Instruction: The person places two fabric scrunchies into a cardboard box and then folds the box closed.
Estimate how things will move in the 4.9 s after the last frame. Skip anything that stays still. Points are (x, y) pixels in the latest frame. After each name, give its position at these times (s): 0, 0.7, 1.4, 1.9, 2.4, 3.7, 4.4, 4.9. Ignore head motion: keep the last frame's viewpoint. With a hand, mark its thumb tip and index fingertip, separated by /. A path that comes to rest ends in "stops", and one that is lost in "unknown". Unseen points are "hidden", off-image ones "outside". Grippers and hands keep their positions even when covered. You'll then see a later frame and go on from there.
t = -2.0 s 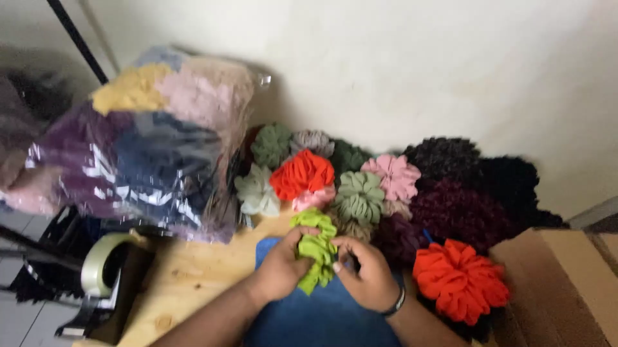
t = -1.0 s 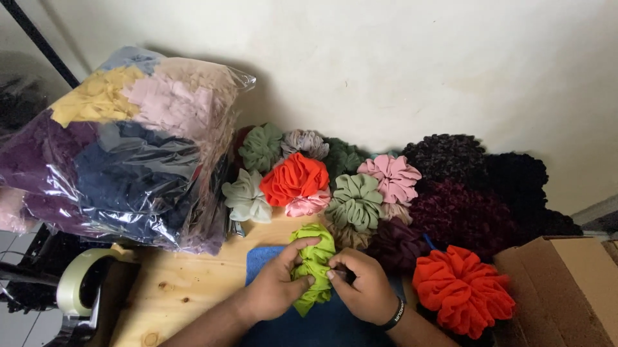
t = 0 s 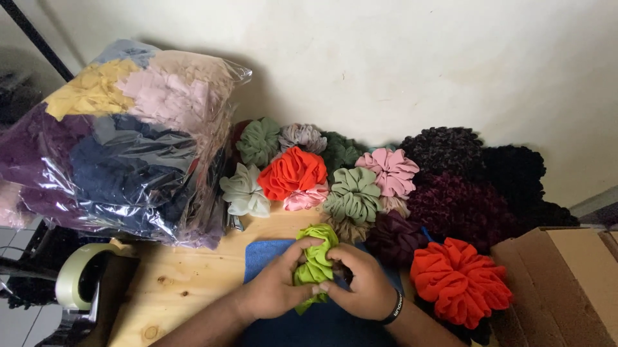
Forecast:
lime green scrunchie: (315, 262) (320, 265) (319, 261) (313, 257) (314, 265) (322, 259) (307, 244) (323, 265)
small black thread snips: (342, 274) (352, 256) (353, 254) (340, 271) (345, 267) (352, 259) (345, 264) (357, 258)
left hand: (321, 287)/(325, 243) (308, 282)/(318, 285) (312, 278)/(315, 275) (313, 278)/(326, 251) (318, 280)/(329, 252) (318, 286)/(329, 280) (307, 266)/(315, 236) (320, 299)/(330, 238)
right hand: (321, 280)/(326, 260) (335, 252)/(339, 255) (342, 252)/(344, 256) (324, 267)/(322, 265) (330, 262)/(330, 260) (339, 258)/(339, 259) (331, 259)/(343, 269) (342, 258)/(342, 254)

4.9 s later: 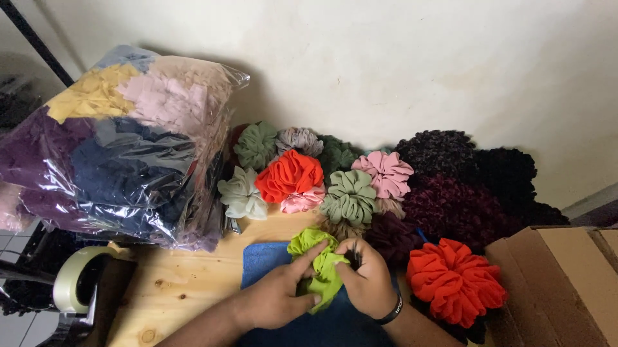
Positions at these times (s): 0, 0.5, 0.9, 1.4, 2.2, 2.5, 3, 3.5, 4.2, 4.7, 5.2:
lime green scrunchie: (320, 265) (314, 257) (321, 273) (324, 275) (321, 275) (313, 269) (314, 255) (322, 263) (315, 283) (314, 276) (313, 275)
small black thread snips: (353, 258) (349, 269) (350, 262) (351, 260) (352, 257) (340, 272) (348, 258) (345, 267) (341, 280) hidden hidden
left hand: (317, 299)/(327, 239) (313, 279)/(312, 239) (320, 296)/(331, 250) (318, 314)/(316, 235) (317, 303)/(324, 243) (313, 279)/(318, 240) (307, 289)/(311, 227) (311, 297)/(324, 239) (304, 290)/(322, 242) (306, 279)/(313, 236) (306, 278)/(307, 245)
right hand: (339, 258)/(339, 255) (329, 280)/(331, 248) (332, 253)/(342, 266) (322, 262)/(317, 242) (336, 253)/(338, 260) (315, 279)/(325, 261) (338, 255)/(331, 261) (334, 255)/(335, 259) (332, 282)/(324, 274) (313, 280)/(315, 252) (325, 272)/(333, 275)

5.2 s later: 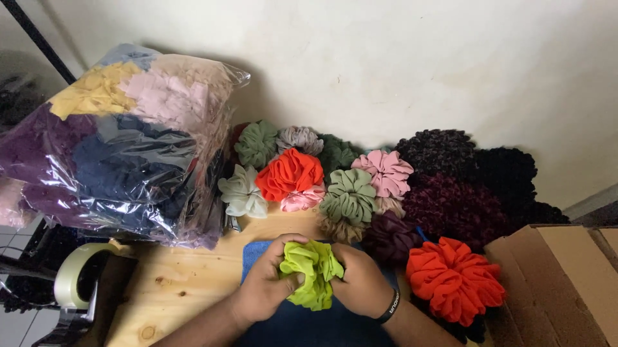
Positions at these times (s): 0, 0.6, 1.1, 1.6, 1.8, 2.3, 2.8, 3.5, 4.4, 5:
lime green scrunchie: (312, 273) (312, 276) (322, 278) (317, 263) (318, 270) (318, 262) (316, 263) (308, 253) (309, 254) (312, 258)
small black thread snips: hidden (344, 274) (354, 256) (343, 272) (351, 261) (364, 249) (359, 256) (341, 273) (334, 280) (338, 276)
left hand: (305, 275)/(306, 243) (307, 275)/(313, 234) (321, 291)/(323, 241) (314, 283)/(310, 229) (316, 282)/(316, 229) (317, 274)/(327, 274) (316, 282)/(325, 247) (307, 266)/(318, 243) (307, 259)/(316, 254) (309, 290)/(318, 234)
right hand: (324, 270)/(332, 273) (319, 282)/(324, 255) (340, 249)/(337, 255) (326, 271)/(324, 263) (335, 253)/(336, 266) (351, 246)/(350, 236) (344, 248)/(340, 248) (331, 274)/(314, 264) (319, 282)/(315, 271) (318, 285)/(314, 262)

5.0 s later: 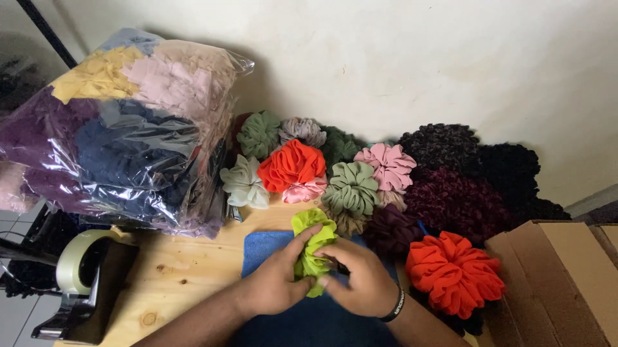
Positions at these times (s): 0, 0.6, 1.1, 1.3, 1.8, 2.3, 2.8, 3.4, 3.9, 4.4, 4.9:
small black thread snips: (339, 267) (358, 249) (346, 265) (340, 262) (346, 267) (336, 262) (350, 257) (340, 263) (355, 254) (344, 266) (355, 250)
left hand: (310, 280)/(320, 225) (318, 265)/(332, 264) (308, 272)/(321, 238) (314, 285)/(321, 227) (311, 280)/(326, 238) (313, 282)/(321, 227) (314, 278)/(325, 236) (306, 278)/(319, 224) (319, 274)/(329, 269) (309, 272)/(327, 235) (311, 279)/(325, 243)
right hand: (319, 275)/(316, 253) (346, 248)/(334, 237) (331, 257)/(320, 255) (320, 267)/(322, 253) (333, 269)/(320, 254) (322, 261)/(324, 260) (337, 254)/(324, 242) (323, 260)/(329, 260) (340, 250)/(332, 241) (324, 256)/(335, 276) (339, 242)/(342, 252)

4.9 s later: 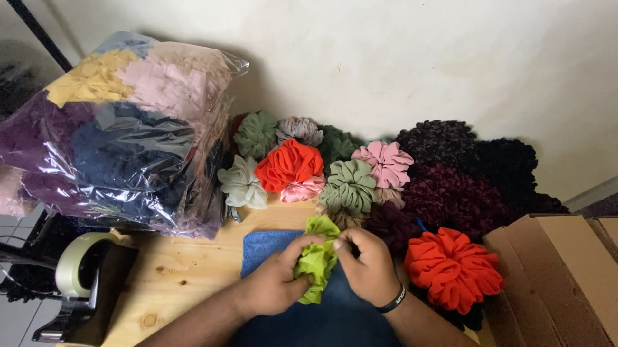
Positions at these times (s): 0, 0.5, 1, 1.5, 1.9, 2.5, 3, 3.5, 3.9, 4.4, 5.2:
lime green scrunchie: (317, 257) (309, 247) (313, 252) (312, 248) (313, 249) (315, 251) (311, 249) (318, 253) (312, 243) (310, 240) (313, 247)
small black thread snips: (352, 248) (339, 266) (335, 265) (352, 254) (343, 261) (345, 252) (344, 263) (348, 252) (344, 263) (339, 264) (353, 254)
left hand: (310, 278)/(323, 241) (311, 264)/(321, 245) (311, 281)/(326, 237) (315, 265)/(324, 247) (310, 276)/(325, 241) (317, 272)/(327, 264) (304, 274)/(324, 240) (315, 278)/(312, 274) (312, 265)/(325, 242) (313, 267)/(325, 240) (316, 267)/(326, 248)
right hand: (336, 240)/(340, 250) (327, 265)/(314, 260) (316, 273)/(317, 257) (337, 250)/(323, 242) (328, 253)/(318, 254) (331, 247)/(345, 260) (327, 258)/(327, 261) (331, 246)/(345, 259) (325, 264)/(322, 248) (323, 260)/(312, 262) (337, 250)/(329, 244)

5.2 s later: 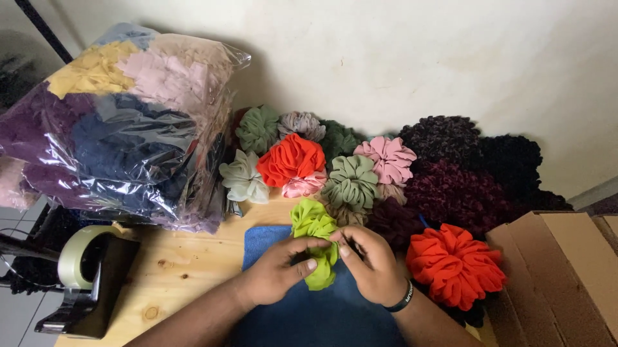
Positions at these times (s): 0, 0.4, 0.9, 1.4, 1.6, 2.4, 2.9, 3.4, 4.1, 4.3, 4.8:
small black thread snips: (354, 249) (342, 261) (363, 257) (349, 257) (347, 266) (350, 247) (332, 273) (334, 265) (335, 272) (338, 269) (345, 250)
left hand: (318, 262)/(328, 243) (312, 255)/(326, 237) (305, 246)/(315, 224) (300, 240)/(315, 223) (300, 241)/(314, 223) (319, 267)/(331, 257) (312, 253)/(320, 230) (309, 253)/(311, 242) (313, 257)/(325, 238) (310, 250)/(321, 234) (320, 272)/(328, 266)
right hand: (339, 244)/(330, 239) (323, 254)/(336, 270) (345, 254)/(342, 250) (328, 259)/(330, 251) (323, 274)/(325, 258) (334, 242)/(336, 247) (316, 273)/(313, 275) (322, 265)/(327, 266) (318, 267)/(324, 278) (319, 270)/(314, 264) (327, 246)/(329, 253)

